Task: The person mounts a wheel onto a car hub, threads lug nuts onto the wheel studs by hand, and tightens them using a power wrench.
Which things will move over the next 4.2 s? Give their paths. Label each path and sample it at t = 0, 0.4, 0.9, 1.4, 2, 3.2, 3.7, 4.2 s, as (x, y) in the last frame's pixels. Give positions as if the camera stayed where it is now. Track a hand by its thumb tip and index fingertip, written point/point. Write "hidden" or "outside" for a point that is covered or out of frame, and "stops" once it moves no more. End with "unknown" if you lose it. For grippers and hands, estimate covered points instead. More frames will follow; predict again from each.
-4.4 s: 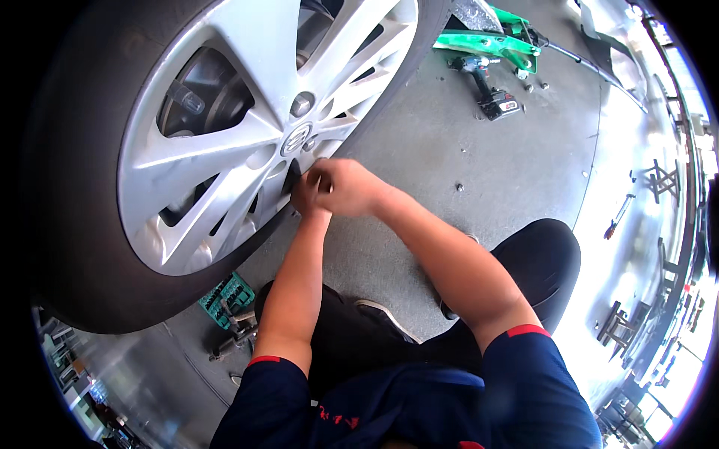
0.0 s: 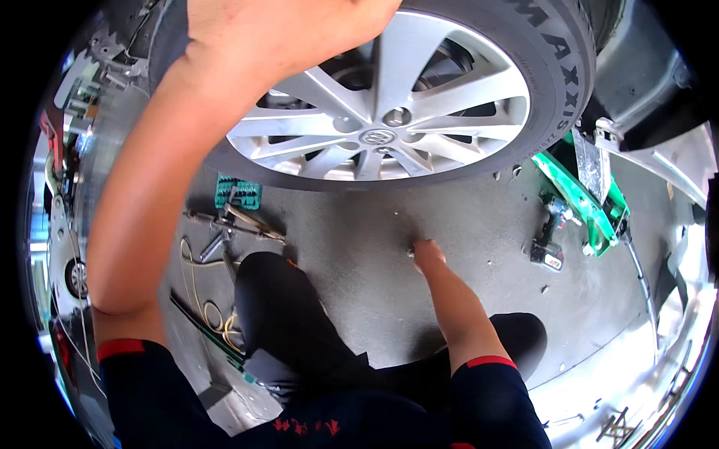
chrome lug nut: hidden (422, 252) (418, 140) (417, 139) (415, 140) (416, 141) (417, 136) (420, 136)
right hand: (420, 254)/(418, 249) (412, 254)/(423, 246) (424, 144)/(432, 143) (430, 134)/(410, 144) (403, 148)/(426, 149) (427, 141)/(422, 149) (407, 138)/(426, 139) (419, 137)/(426, 141)

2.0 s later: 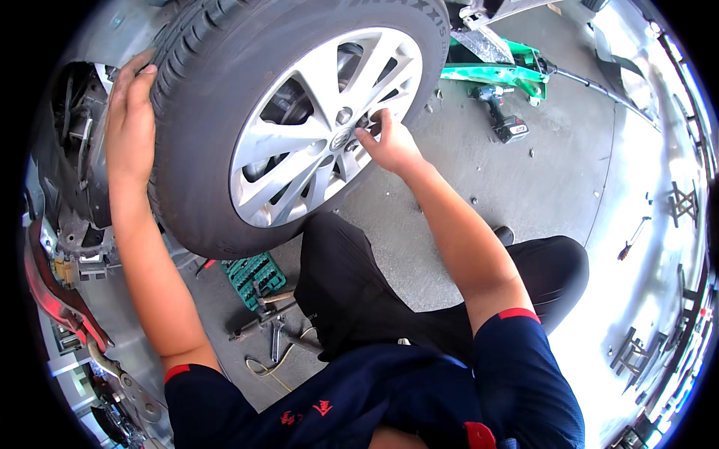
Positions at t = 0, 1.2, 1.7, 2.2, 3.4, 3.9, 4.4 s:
chrome lug nut: hidden hidden hidden hidden (417, 219) (409, 216) (328, 167)
left hand: (144, 71)/(149, 52) (138, 73)/(150, 52) (137, 68)/(152, 52) (136, 70)/(151, 53) (120, 77)/(135, 59) (119, 79)/(133, 60) (139, 73)/(155, 53)
right hand: (360, 137)/(373, 127) (370, 121)/(370, 130) (356, 130)/(368, 121) (363, 123)/(369, 122) (423, 221)/(422, 217) (414, 220)/(414, 216) (330, 177)/(341, 169)

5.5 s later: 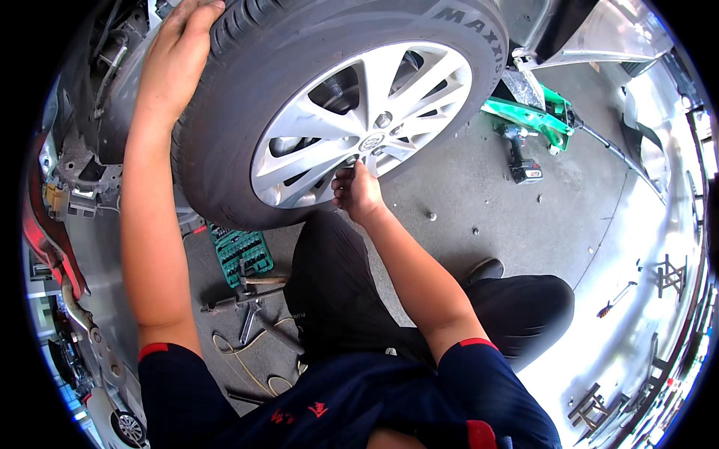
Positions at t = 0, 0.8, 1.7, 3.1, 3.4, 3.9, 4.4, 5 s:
chrome lug nut: (352, 163) (351, 161) (352, 162) (357, 147) stops
chrome lug nut: (433, 216) (433, 216) (433, 216) hidden (429, 221) (348, 141) (344, 145) (358, 141)
right hand: (351, 162)/(338, 172) (356, 158)/(341, 166) (352, 158)/(339, 167) (430, 223)/(428, 211) (416, 221)/(421, 226) (346, 146)/(359, 144) (360, 137)/(339, 159) (358, 136)/(359, 146)

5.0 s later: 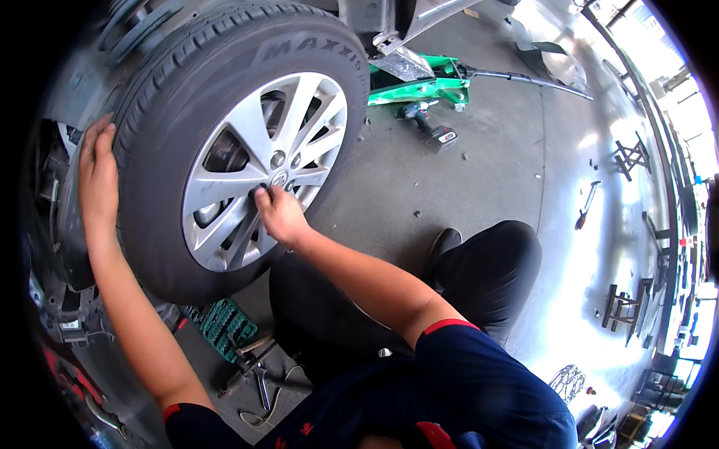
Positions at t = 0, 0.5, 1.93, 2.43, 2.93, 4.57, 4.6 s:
cordless impact wrench: (428, 126) (428, 126) (421, 117) (421, 116) (418, 124) (332, 194) (332, 194)
right hand: (260, 187)/(268, 194) (262, 194)/(260, 212) (415, 135)/(418, 116) (414, 133)/(416, 116) (411, 137)/(423, 126) (329, 208)/(326, 193) (327, 209)/(324, 193)

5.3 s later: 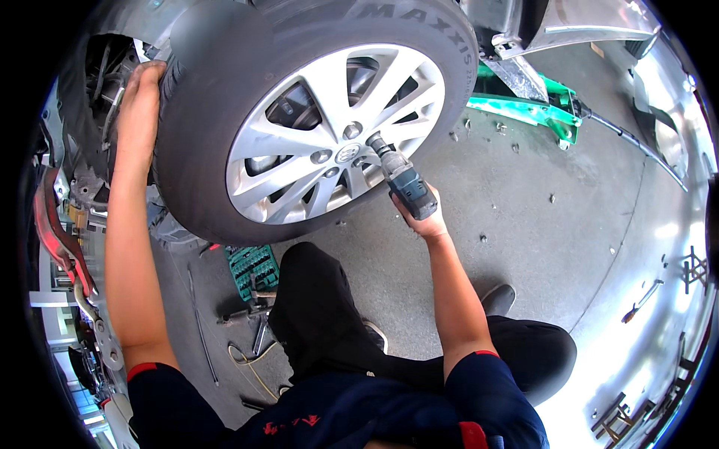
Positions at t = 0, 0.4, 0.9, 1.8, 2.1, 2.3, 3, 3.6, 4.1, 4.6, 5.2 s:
cordless impact wrench: (408, 185) (406, 187) (411, 194) (361, 220) (362, 218) (360, 219) (363, 224) (362, 221) (361, 212) stops
left hand: (152, 67)/(164, 63) (166, 95)/(157, 83) (385, 142)/(398, 155) (341, 168)/(353, 184) (345, 173)/(355, 182) (345, 171)/(353, 180) (345, 175)/(352, 186) (340, 163)/(348, 171) (326, 150)/(346, 165) (337, 155)/(347, 165) (339, 156)/(349, 169)
right hand: (394, 198)/(397, 183) (385, 198)/(390, 188) (398, 206)/(402, 194) (353, 230)/(355, 213) (350, 231)/(351, 213) (350, 226)/(353, 210) (364, 230)/(366, 209) (352, 230)/(353, 216) (346, 224)/(344, 215) (345, 222)/(347, 205) (359, 221)/(364, 207)

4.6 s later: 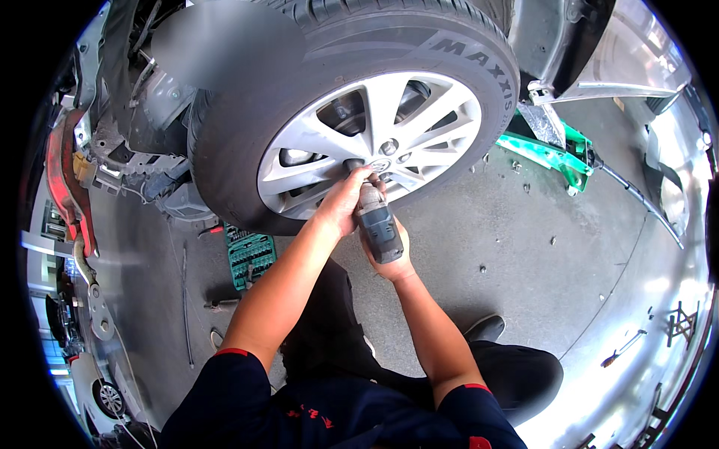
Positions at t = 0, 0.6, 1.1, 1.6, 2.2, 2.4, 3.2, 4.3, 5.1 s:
cordless impact wrench: (379, 223) (381, 226) (415, 223) (416, 212) (409, 205) (426, 226) (404, 238) (402, 226) (419, 233)
left hand: (370, 168)/(376, 179) (372, 170)/(378, 184) (410, 160)/(413, 175) (398, 150)/(409, 164) (397, 141)/(404, 156) (414, 166)/(418, 181) (401, 186)/(402, 195) (399, 181)/(401, 189) (414, 186)/(416, 195)
right hand: (363, 233)/(368, 217) (377, 235)/(384, 222) (404, 225)/(407, 212) (393, 224)/(396, 213) (403, 215)/(411, 198) (416, 229)/(420, 212) (382, 242)/(386, 229) (383, 234)/(388, 221) (405, 242)/(411, 225)

